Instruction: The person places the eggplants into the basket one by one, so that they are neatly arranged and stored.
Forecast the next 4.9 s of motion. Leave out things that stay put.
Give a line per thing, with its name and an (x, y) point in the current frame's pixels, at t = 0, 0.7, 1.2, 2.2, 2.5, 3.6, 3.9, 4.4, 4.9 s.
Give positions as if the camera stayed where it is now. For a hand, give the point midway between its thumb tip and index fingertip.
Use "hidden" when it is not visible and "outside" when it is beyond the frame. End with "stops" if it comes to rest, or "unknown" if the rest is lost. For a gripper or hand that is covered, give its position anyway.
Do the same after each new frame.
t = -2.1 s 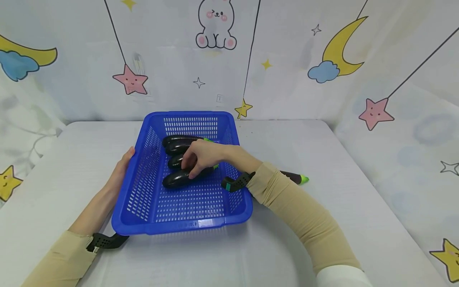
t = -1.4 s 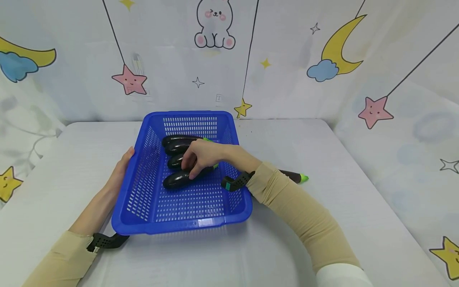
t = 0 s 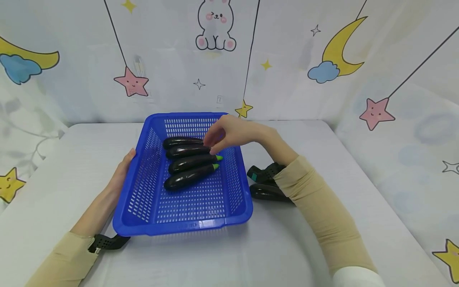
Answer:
dark purple eggplant with green stem: (282, 177) (282, 177) (282, 177) (282, 177) (279, 176) (278, 177) (278, 173) (277, 164) (271, 154)
right hand: (208, 150) (248, 143) (268, 155) (281, 171) (279, 175) (278, 175) (278, 172) (277, 162) (272, 151)

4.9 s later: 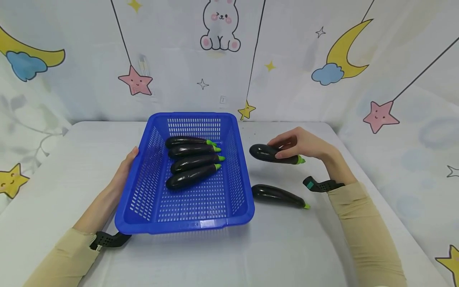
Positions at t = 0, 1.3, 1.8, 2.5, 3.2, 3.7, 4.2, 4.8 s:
dark purple eggplant with green stem: (275, 155) (220, 149) (205, 155) (191, 168) (191, 180) (191, 184) (192, 188) (192, 191)
right hand: (275, 152) (217, 145) (199, 151) (184, 167) (183, 181) (186, 186) (188, 188) (190, 189)

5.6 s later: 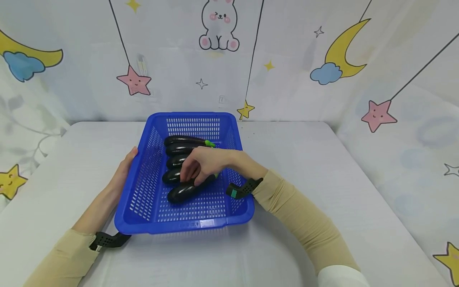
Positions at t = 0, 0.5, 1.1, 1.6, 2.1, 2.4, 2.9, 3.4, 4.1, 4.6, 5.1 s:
dark purple eggplant with green stem: (278, 194) (278, 194) (278, 194) (278, 194) (278, 194) (278, 194) (278, 194) (278, 195) (279, 194) (280, 184) (280, 168)
right hand: (188, 184) (194, 168) (223, 151) (252, 151) (266, 166) (269, 175) (270, 185) (268, 191) (268, 191) (271, 181) (272, 164)

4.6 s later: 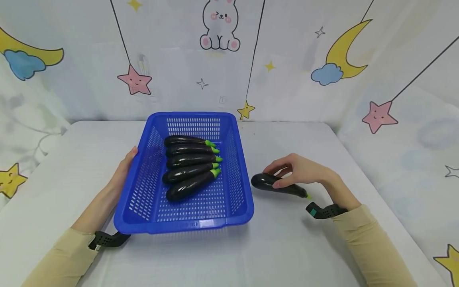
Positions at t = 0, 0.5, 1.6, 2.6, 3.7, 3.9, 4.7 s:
dark purple eggplant with green stem: (280, 185) (280, 168) (230, 159) (194, 181) (183, 197) (184, 199) (189, 204)
right hand: (271, 181) (272, 164) (217, 157) (177, 182) (167, 199) (168, 202) (174, 204)

